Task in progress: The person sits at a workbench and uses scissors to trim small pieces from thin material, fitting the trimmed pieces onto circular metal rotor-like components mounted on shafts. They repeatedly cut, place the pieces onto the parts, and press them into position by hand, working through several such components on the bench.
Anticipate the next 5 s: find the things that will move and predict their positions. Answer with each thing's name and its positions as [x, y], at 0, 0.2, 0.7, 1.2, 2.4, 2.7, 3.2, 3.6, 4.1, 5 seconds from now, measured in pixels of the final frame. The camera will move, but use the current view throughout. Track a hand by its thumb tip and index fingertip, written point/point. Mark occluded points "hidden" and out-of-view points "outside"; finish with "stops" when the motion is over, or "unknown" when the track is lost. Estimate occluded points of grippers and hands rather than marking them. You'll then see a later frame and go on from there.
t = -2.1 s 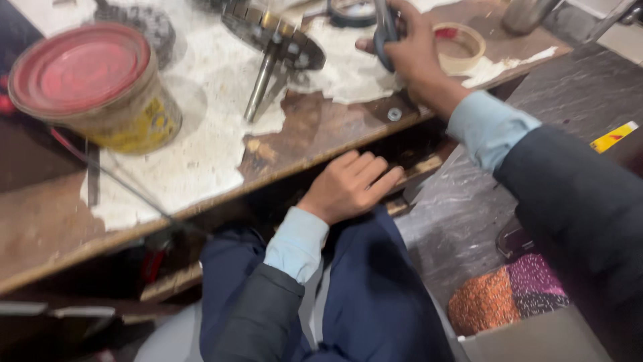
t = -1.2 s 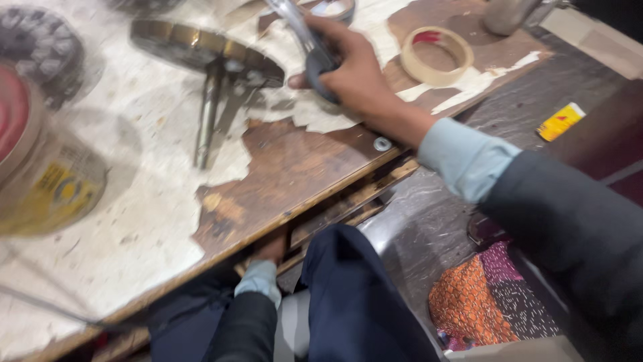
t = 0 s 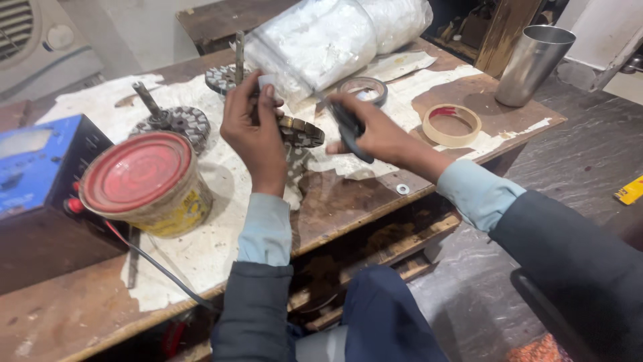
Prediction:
black-handled scissors: [320, 98] [301, 112] [310, 112] [310, 113] [308, 114] [307, 116] [309, 115] [308, 114] [309, 114] [317, 114]
small translucent white sheet piece: [266, 82] [252, 83] [263, 88] [260, 90] [257, 95] [255, 96] [262, 95] stops
left hand: [266, 84]/[259, 67] [253, 90]/[247, 78] [258, 96]/[259, 87] [252, 97]/[252, 83] [260, 100]/[249, 84] [260, 102]/[247, 84] [265, 101]/[256, 86] [264, 101]/[256, 86] [262, 97]/[257, 85] [262, 95]/[244, 83]
right hand: [329, 150]/[332, 97] [328, 169]/[318, 117] [341, 159]/[319, 113] [344, 155]/[322, 123] [340, 154]/[320, 124] [341, 157]/[323, 126] [339, 158]/[322, 131] [339, 160]/[322, 128] [339, 159]/[324, 135] [348, 157]/[330, 126]

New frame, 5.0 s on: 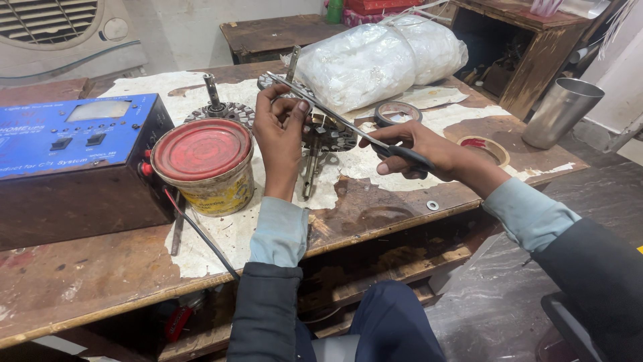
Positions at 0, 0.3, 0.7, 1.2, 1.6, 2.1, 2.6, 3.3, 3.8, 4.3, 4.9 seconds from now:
black-handled scissors: [354, 128] [353, 130] [350, 130] [349, 131] [348, 112] [375, 96] [353, 103] [340, 123] [343, 124] [349, 123] [350, 113]
left hand: [305, 104]/[291, 90] [303, 105]/[288, 97] [304, 106]/[286, 96] [308, 107]/[292, 98] [315, 108]/[314, 95] [301, 103]/[295, 99] [295, 104]/[292, 100] [295, 103]/[292, 100] [300, 106]/[301, 99] [299, 105]/[303, 101] [305, 107]/[300, 93]
right hand: [378, 171]/[361, 141] [376, 174]/[362, 142] [373, 175]/[359, 143] [368, 177]/[358, 146] [355, 159]/[349, 132] [379, 119]/[365, 116] [358, 156]/[355, 124] [358, 180]/[351, 122] [360, 179]/[355, 126] [365, 175]/[361, 127] [355, 163]/[357, 126]

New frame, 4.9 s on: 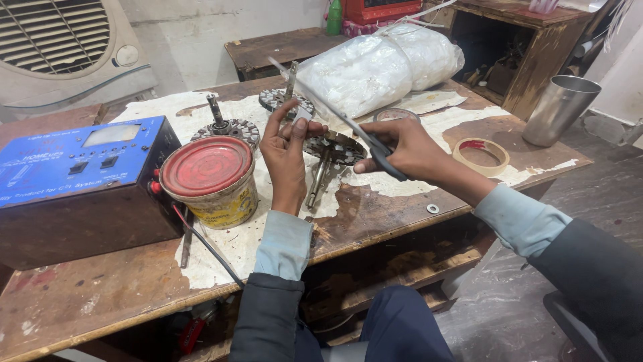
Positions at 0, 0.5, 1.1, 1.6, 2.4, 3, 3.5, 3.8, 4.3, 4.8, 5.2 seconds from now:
black-handled scissors: [350, 123] [357, 105] [342, 129] [342, 133] [339, 135] [342, 135] [347, 134] [351, 134] [352, 133] [356, 122] [354, 131]
small translucent white sheet piece: [302, 115] [308, 117] [314, 123] [300, 121] [297, 120] [299, 120] [303, 120] [306, 120] [305, 120] [310, 120] [315, 122]
left hand: [305, 120]/[300, 106] [308, 120]/[303, 107] [323, 128]/[312, 108] [293, 118]/[307, 117] [292, 120]/[297, 121] [299, 122]/[302, 119] [301, 120]/[305, 116] [305, 120]/[310, 116] [304, 120]/[309, 117] [306, 121]/[311, 117] [312, 123]/[313, 116]
right hand: [357, 170]/[357, 135] [365, 157]/[361, 121] [358, 184]/[358, 131] [359, 191]/[354, 132] [356, 193]/[353, 132] [363, 188]/[355, 136] [366, 185]/[356, 137] [373, 182]/[364, 138] [375, 182]/[367, 139] [366, 170]/[365, 134] [363, 176]/[361, 145]

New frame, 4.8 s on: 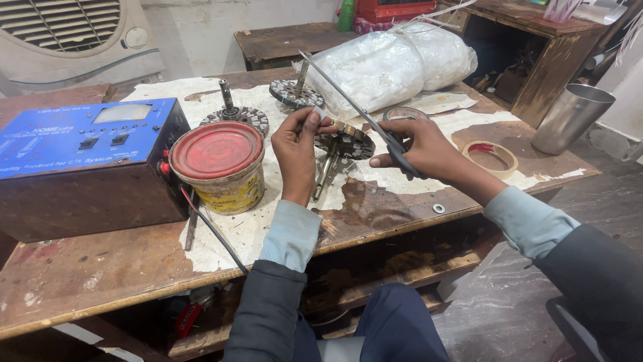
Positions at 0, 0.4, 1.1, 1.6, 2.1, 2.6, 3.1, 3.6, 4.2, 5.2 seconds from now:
black-handled scissors: [366, 118] [362, 127] [377, 157] [371, 149] [363, 106] [339, 137] [347, 147] [332, 146] stops
small translucent white sheet piece: [320, 113] [324, 115] [315, 122] [313, 118] [302, 123] [304, 119] [309, 118] [298, 121] [292, 121] [292, 123]
left hand: [316, 114]/[320, 110] [321, 116]/[322, 110] [314, 123]/[305, 111] [312, 123]/[306, 120] [310, 122]/[296, 104] [305, 118]/[304, 119] [309, 118]/[310, 117] [298, 122]/[298, 128] [290, 123]/[293, 129] [288, 125]/[294, 133]
right hand: [372, 167]/[373, 130] [369, 172]/[368, 141] [373, 181]/[381, 162] [364, 175]/[374, 143] [353, 149]/[366, 99] [356, 197]/[356, 128] [355, 201]/[354, 140] [344, 193]/[334, 142] [355, 179]/[333, 146] [346, 187]/[330, 146]

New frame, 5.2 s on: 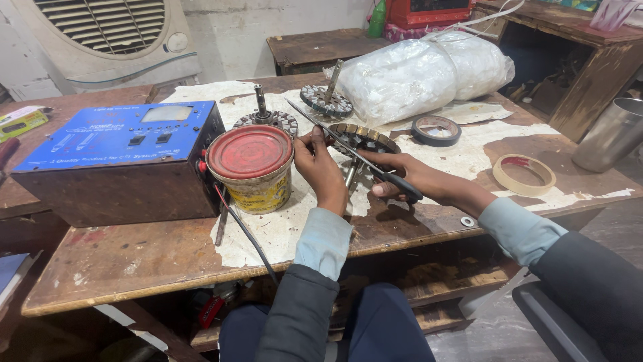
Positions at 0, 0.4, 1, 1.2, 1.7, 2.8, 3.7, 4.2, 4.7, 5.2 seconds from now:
black-handled scissors: [357, 155] [357, 156] [364, 163] [363, 163] [362, 164] [361, 162] [388, 108] [406, 158] [397, 166] [397, 166]
small translucent white sheet piece: [320, 128] [319, 126] [320, 130] [321, 130] [321, 131] [319, 131] [326, 132] [340, 127] [343, 128] [361, 131]
left hand: [316, 129]/[321, 137] [315, 128]/[321, 138] [314, 131]/[321, 140] [317, 131]/[323, 140] [315, 132]/[321, 144] [314, 131]/[320, 140] [320, 129]/[321, 127] [337, 128]/[336, 116] [340, 129]/[337, 124] [356, 135]/[354, 130]
right hand: [370, 194]/[357, 152] [368, 193]/[355, 153] [378, 204]/[364, 158] [378, 203]/[366, 160] [377, 203]/[365, 159] [375, 206]/[364, 159] [383, 174]/[397, 118] [423, 170]/[410, 153] [402, 128]/[396, 115] [367, 136]/[365, 133]

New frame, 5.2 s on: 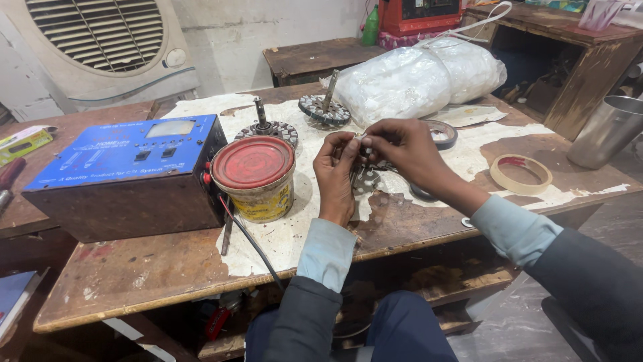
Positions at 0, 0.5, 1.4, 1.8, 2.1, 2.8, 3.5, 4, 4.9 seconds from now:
black-handled scissors: [396, 172] [396, 172] [397, 167] [401, 159] [404, 159] [361, 133] [367, 150] [371, 151] [373, 152]
small translucent white sheet piece: [360, 138] [362, 138] [351, 140] [341, 142] [338, 139] [323, 139] [327, 138] stops
left hand: [355, 142]/[352, 137] [360, 142]/[360, 137] [350, 142]/[354, 139] [341, 141]/[345, 141] [338, 140]/[340, 136] [322, 140]/[328, 137] [326, 141]/[331, 139] [329, 141]/[335, 141] [331, 142]/[336, 142]
right hand: [366, 142]/[364, 140] [371, 138]/[370, 144] [422, 190]/[419, 172] [421, 183]/[429, 169] [414, 176]/[420, 150] [390, 180]/[376, 144] [398, 182]/[381, 162] [400, 182]/[384, 163] [397, 187]/[382, 170]

